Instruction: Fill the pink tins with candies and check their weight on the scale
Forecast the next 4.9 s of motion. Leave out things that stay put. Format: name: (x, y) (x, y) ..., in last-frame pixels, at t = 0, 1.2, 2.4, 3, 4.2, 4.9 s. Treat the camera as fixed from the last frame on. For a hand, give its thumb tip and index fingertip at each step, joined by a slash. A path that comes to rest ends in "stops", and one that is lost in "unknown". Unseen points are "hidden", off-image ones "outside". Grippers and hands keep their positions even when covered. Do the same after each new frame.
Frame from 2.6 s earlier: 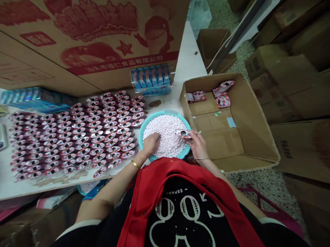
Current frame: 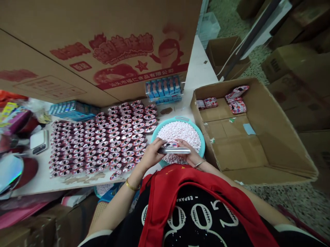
metal scoop: (174, 150) (158, 148) (177, 145) (168, 145) (175, 138) (164, 108)
pink candy tin: (238, 106) hidden (194, 142) (193, 140) (186, 142) (159, 103)
left hand: (165, 150)/(167, 143) (155, 151)/(156, 147) (172, 147)/(170, 147) (167, 148)/(168, 146) (170, 144)/(169, 140) (157, 110)/(158, 105)

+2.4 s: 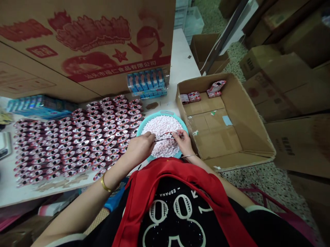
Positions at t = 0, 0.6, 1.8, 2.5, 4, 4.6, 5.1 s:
metal scoop: (161, 139) (153, 141) (158, 131) (149, 103) (156, 139) (161, 134) (160, 136)
pink candy tin: (176, 134) (176, 133) (168, 136) (143, 102) (145, 106) stops
pink candy tin: (185, 98) (185, 98) (185, 98) (182, 96) (180, 137) (174, 137) (182, 134)
left hand: (155, 141)/(154, 141) (153, 143)/(154, 141) (153, 138)/(151, 133) (142, 105)/(142, 100) (150, 142)/(151, 138) (149, 137)/(151, 138) (161, 139)/(162, 136)
right hand: (173, 133)/(177, 132) (182, 130)/(184, 130) (173, 132)/(174, 133) (187, 97)/(184, 89) (180, 141)/(180, 134) (176, 141)/(172, 132) (180, 137)/(181, 130)

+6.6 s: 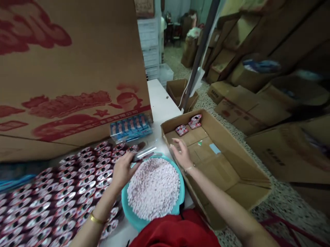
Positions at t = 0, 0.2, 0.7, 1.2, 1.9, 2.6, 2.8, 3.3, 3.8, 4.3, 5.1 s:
metal scoop: (145, 153) (139, 148) (138, 171) (151, 190) (153, 194) (148, 185) (153, 185) (149, 193) (152, 188) (157, 154) (139, 186)
pink candy tin: (181, 130) (181, 129) (183, 135) (186, 173) (168, 186) (176, 177) (177, 178) (170, 182) (167, 186) (155, 152) (142, 151)
pink candy tin: (195, 119) (195, 119) (195, 119) (195, 119) (195, 119) (195, 119) (195, 119) (195, 119) (195, 119) (195, 119) (197, 137)
left hand: (141, 162)/(139, 156) (135, 155)/(132, 152) (130, 178)/(129, 174) (152, 192)/(153, 189) (146, 201)/(145, 198) (148, 190)/(148, 187) (156, 187)/(156, 182) (144, 200)/(143, 194) (143, 197)/(143, 195) (152, 159)/(150, 153) (131, 190)/(132, 187)
right hand: (172, 148)/(172, 140) (181, 130)/(184, 126) (180, 138)/(185, 133) (184, 181)/(187, 170) (173, 192)/(168, 183) (176, 185)/(177, 176) (176, 185)/(178, 176) (173, 188)/(171, 179) (170, 191)/(165, 181) (170, 154)/(170, 144) unknown

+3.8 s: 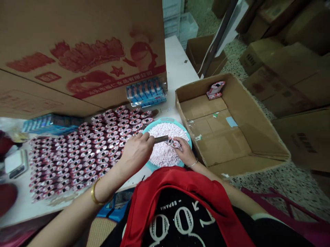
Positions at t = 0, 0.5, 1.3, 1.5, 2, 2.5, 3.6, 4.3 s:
metal scoop: (160, 139) (167, 116) (150, 141) (150, 150) (162, 146) stops
pink candy tin: (174, 143) (166, 114) (154, 116) stops
pink candy tin: (217, 86) (217, 86) (212, 104) (211, 109) (187, 143) (174, 145) (182, 137) (173, 145)
left hand: (153, 144)/(153, 144) (162, 120)/(161, 115) (144, 143)/(145, 141) (147, 153)/(148, 152) (159, 149)/(158, 146) (155, 149)/(153, 150) (158, 150)/(156, 147) (152, 147)/(153, 149)
right hand: (176, 147)/(173, 139) (180, 117)/(181, 108) unknown

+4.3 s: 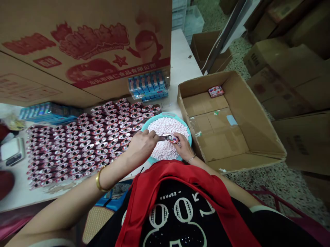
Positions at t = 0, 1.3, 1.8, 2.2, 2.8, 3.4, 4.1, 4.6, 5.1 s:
metal scoop: (164, 138) (156, 109) (156, 141) (158, 144) (166, 139) (157, 141) (159, 141) (164, 139) (158, 141)
pink candy tin: (173, 139) (154, 98) hidden hidden hidden hidden hidden hidden hidden
pink candy tin: (216, 91) (210, 89) (199, 119) (188, 137) (173, 139) (172, 135) (181, 135) (170, 138) (181, 135)
left hand: (153, 139)/(153, 141) (152, 113)/(151, 111) (155, 144)/(154, 145) (160, 144)/(159, 142) (158, 142)/(156, 143) (156, 143)/(156, 142) (155, 143)/(155, 139) (156, 141)/(157, 140) (157, 143)/(156, 141)
right hand: (173, 141)/(172, 135) (208, 94)/(213, 87) (193, 123)/(198, 114) (185, 141)/(187, 133) (176, 144)/(171, 134) (169, 138)/(171, 133) (178, 139)/(181, 132) (171, 142)/(169, 133) (178, 138)/(180, 131)

